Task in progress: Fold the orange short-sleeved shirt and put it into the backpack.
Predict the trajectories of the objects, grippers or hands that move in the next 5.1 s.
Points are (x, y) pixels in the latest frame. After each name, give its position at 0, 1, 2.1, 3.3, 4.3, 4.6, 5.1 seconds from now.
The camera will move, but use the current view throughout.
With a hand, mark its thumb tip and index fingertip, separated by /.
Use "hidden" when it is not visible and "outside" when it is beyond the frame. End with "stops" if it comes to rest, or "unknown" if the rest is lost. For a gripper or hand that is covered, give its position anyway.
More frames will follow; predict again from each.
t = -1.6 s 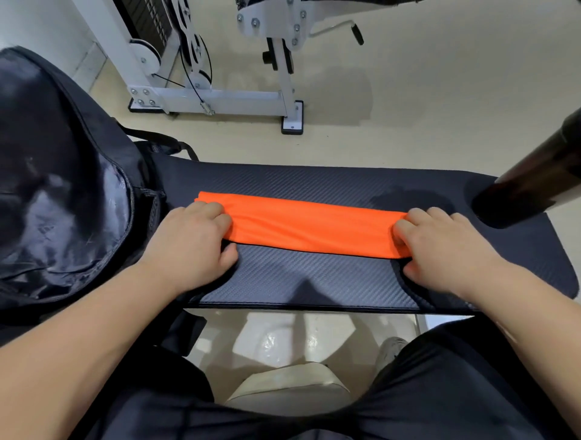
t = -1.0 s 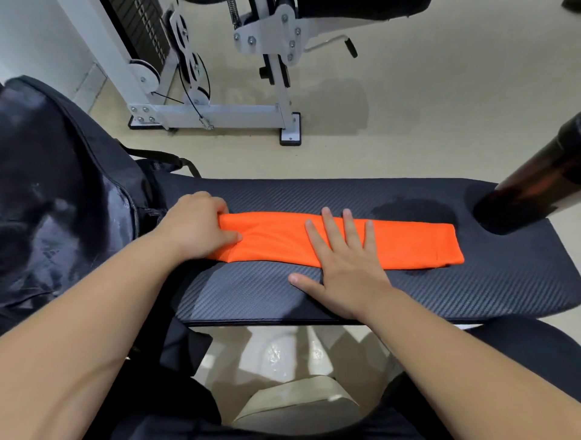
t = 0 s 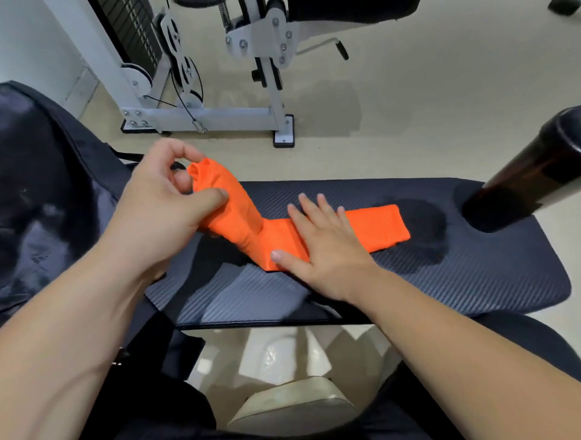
orange shirt: (283, 236) (362, 232) (311, 248) (272, 238) (273, 253) (266, 235) (93, 199)
left hand: (229, 196)/(208, 157) (356, 235)/(357, 210) (285, 238)/(266, 236) (295, 259)/(294, 255) (264, 259)/(279, 219) (252, 237)/(260, 197) (75, 196)/(70, 174)
right hand: (274, 254)/(288, 205) (395, 225)/(391, 202) (338, 275)/(337, 230) (304, 248)/(290, 219) (281, 260)/(277, 212) (278, 234)/(275, 196) (116, 204)/(93, 131)

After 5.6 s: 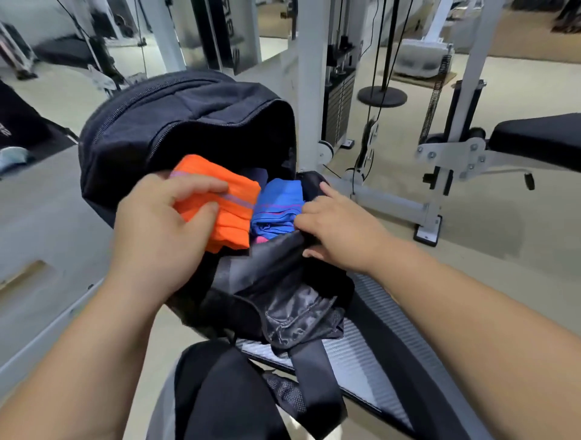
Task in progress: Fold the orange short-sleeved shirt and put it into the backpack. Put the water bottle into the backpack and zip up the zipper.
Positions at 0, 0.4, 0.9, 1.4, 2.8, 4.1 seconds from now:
orange shirt: (218, 203) (283, 154) (443, 260) (391, 311) (414, 340) (377, 381)
black backpack: (222, 213) (295, 239) (360, 268) (367, 264) (370, 267) (511, 304)
left hand: (215, 205)/(229, 184) (269, 161)/(291, 140) (386, 241)/(406, 229) (353, 309)/(389, 299) (406, 323)/(399, 289) outside
right hand: (308, 258)/(301, 232) (369, 309)/(387, 297) (484, 242)/(483, 190) (461, 210)/(488, 129) (481, 348)/(463, 308) outside

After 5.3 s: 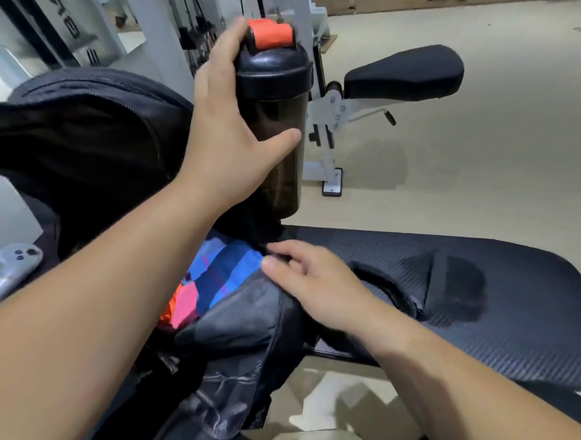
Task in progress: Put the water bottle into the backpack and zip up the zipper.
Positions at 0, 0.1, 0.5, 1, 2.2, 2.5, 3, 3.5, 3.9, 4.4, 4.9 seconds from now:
black backpack: (168, 249) (163, 259) (160, 268) (169, 269) (174, 261) (179, 247) (187, 251) (231, 241) (337, 221) (371, 252) (328, 260)
dark water bottle with orange cap: (274, 122) (263, 127) (242, 143) (257, 173) (298, 191) (315, 195) (313, 196) (369, 207) (502, 213) (483, 202) (483, 202)
left hand: (292, 133)/(241, 31) (284, 143)/(227, 43) (260, 151)/(171, 44) (272, 168)/(185, 99) (315, 217)/(294, 143) (324, 201)/(320, 146) (333, 190)/(316, 155) (363, 231)/(365, 190) (497, 229)/(505, 189) (440, 256)/(434, 231) (227, 208)/(236, 210)
right hand: (264, 262)/(264, 251) (294, 231)/(296, 245) (296, 228)/(297, 229) (318, 211)/(319, 211) (333, 221)/(332, 224) (337, 223)/(335, 224) (335, 218)/(334, 219) (387, 213)/(389, 213) (511, 219)/(516, 226) (509, 74)/(484, 54) (227, 125)/(239, 121)

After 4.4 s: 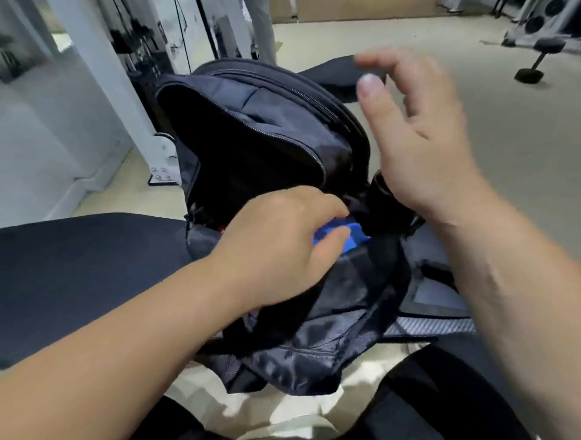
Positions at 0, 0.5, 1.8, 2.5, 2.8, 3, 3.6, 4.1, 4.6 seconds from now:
black backpack: (286, 227) (267, 237) (278, 268) (283, 267) (286, 267) (274, 271) (270, 283) (257, 274) (263, 279)
left hand: (345, 226)/(345, 209) (168, 207)/(178, 209) (183, 219)/(184, 233) (214, 232)/(215, 218) (217, 231)/(215, 229) (206, 243)/(202, 239) (204, 254)/(210, 253) (190, 241)/(192, 240) (213, 249)/(210, 248)
right hand: (370, 78)/(359, 63) (150, 123)/(168, 121) (174, 232)/(170, 209) (208, 216)/(212, 217) (221, 222)/(228, 222) (221, 235)/(230, 236) (211, 255)/(207, 243) (208, 233)/(191, 231) (222, 235)/(210, 217)

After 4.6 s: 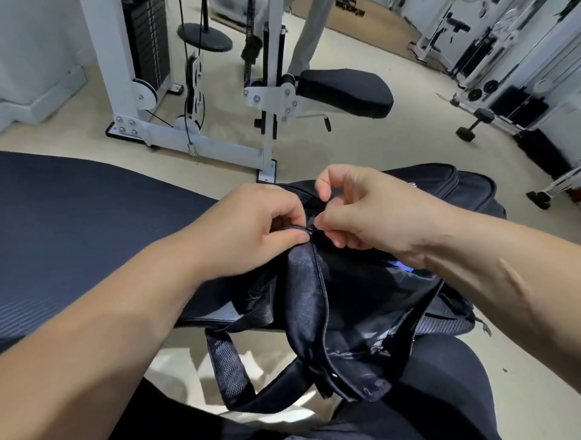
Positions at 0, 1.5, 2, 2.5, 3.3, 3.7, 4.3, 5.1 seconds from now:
black backpack: (368, 272) (360, 263) (382, 271) (384, 277) (371, 263) (406, 267) (351, 226) (334, 231)
left hand: (307, 234)/(298, 232) (294, 221)/(290, 221) (318, 235)/(312, 235) (304, 250)/(296, 251) (269, 217)/(254, 217) (421, 254)/(407, 206) (277, 172)/(263, 170) (336, 239)/(325, 227)
right hand: (321, 222)/(322, 203) (346, 236)/(333, 206) (336, 230)/(349, 245) (350, 246)/(369, 261) (405, 236)/(458, 271) (434, 222)/(468, 264) (432, 214)/(455, 255) (404, 247)/(401, 278)

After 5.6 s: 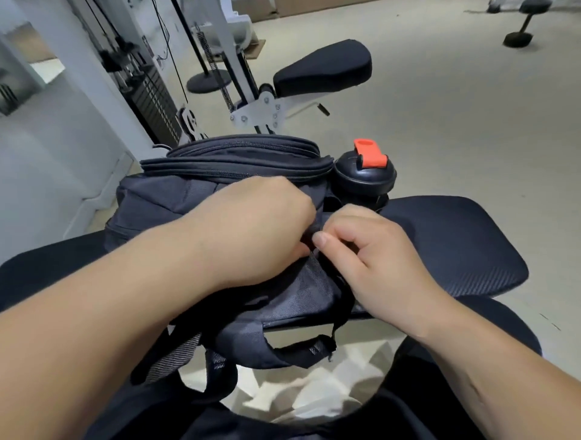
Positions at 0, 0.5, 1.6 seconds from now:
left hand: (320, 242)/(288, 230) (329, 229)/(286, 202) (334, 214)/(316, 215)
right hand: (319, 231)/(330, 256) (351, 204)/(363, 232) (364, 213)/(375, 243)

